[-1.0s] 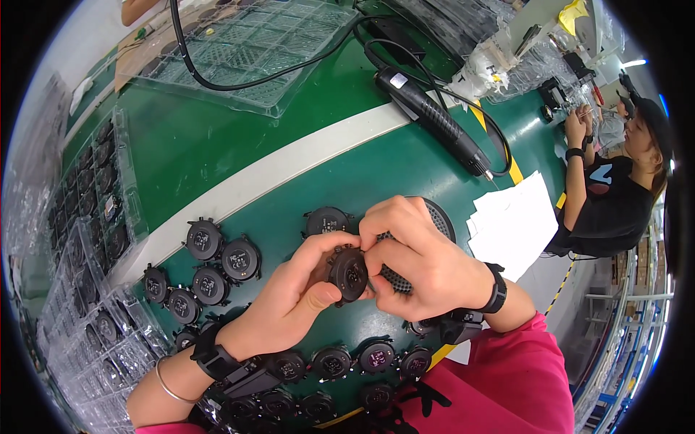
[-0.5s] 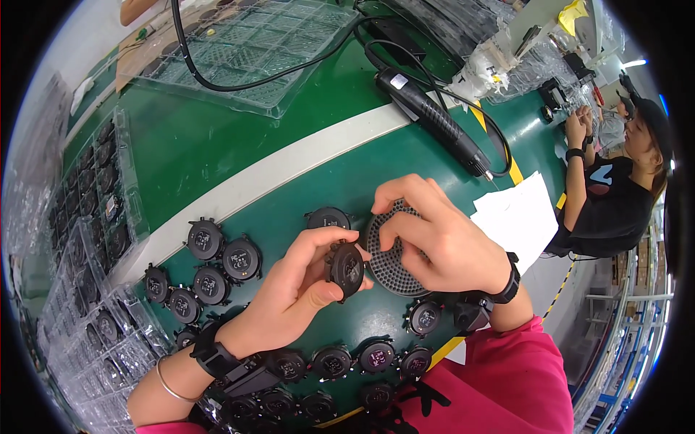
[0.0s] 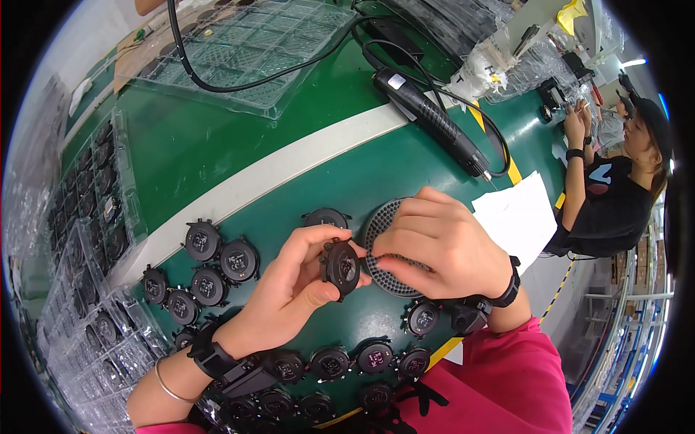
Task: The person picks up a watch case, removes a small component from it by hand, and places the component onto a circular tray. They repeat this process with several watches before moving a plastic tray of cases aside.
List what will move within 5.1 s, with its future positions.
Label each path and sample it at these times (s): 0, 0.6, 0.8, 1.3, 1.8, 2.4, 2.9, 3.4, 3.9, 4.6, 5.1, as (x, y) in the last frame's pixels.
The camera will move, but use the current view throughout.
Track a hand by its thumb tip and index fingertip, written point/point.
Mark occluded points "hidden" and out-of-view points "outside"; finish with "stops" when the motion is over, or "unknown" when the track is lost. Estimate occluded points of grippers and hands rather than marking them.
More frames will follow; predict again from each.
black round watch case: (341, 268) (340, 276) (341, 278) (351, 286) (349, 291) (326, 238) (324, 243) (322, 225) stops
black watch case with pink markings: (374, 357) (374, 357) (374, 357) (374, 357) (374, 357) (374, 357) (360, 343) (355, 278) (346, 268) (348, 282) (340, 267)
black round watch case: (329, 362) (329, 362) (329, 362) (329, 362) (329, 362) (329, 362) (323, 352) (318, 344) stops
left hand: (341, 287)/(346, 231) (352, 305)/(344, 240) (352, 306)/(346, 244) (358, 317)/(353, 256) (364, 328)/(351, 265) (319, 249)/(319, 194) (293, 229)/(307, 198) (334, 287)/(346, 226) (342, 304)/(348, 216) (352, 329)/(359, 242) (347, 315)/(342, 221)
right hand: (389, 258)/(383, 253) (366, 294)/(361, 288) (369, 297)/(364, 293) (390, 275)/(380, 270) (367, 309)/(360, 300) (400, 297)/(383, 284) (381, 345)/(363, 332) (373, 300)/(350, 266) (382, 250)/(382, 242) (387, 260)/(385, 255) (383, 269)/(376, 260)

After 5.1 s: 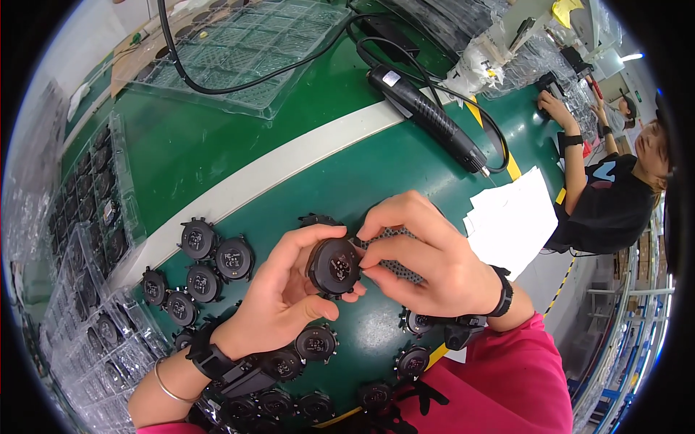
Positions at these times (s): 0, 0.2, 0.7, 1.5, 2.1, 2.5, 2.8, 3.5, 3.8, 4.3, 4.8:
black watch case with pink markings: (335, 267) (334, 269) (339, 272) (325, 273) (334, 276) (331, 273) (334, 274) (336, 273) (340, 284) (342, 294) (348, 295)
gray circular perforated tray: (403, 243) (403, 243) (403, 243) (403, 243) (404, 238) (412, 232) (414, 230) (387, 248) stops
left hand: (342, 315)/(338, 221) (343, 318)/(338, 220) (349, 323)/(345, 233) (345, 326)/(319, 231) (353, 326)/(331, 238) (351, 328)/(331, 234) (351, 329)/(335, 235) (352, 326)/(334, 234) (355, 330)/(340, 246) (358, 340)/(347, 257) (364, 336)/(353, 263)
right hand: (380, 268)/(372, 259) (377, 268)/(371, 257) (384, 275)/(378, 269) (381, 292)/(377, 275) (379, 294)/(376, 274) (383, 284)/(380, 262) (384, 282)/(383, 263) (383, 281)/(384, 269) (365, 307)/(361, 298) (365, 319)/(361, 311) (376, 286)/(368, 278)

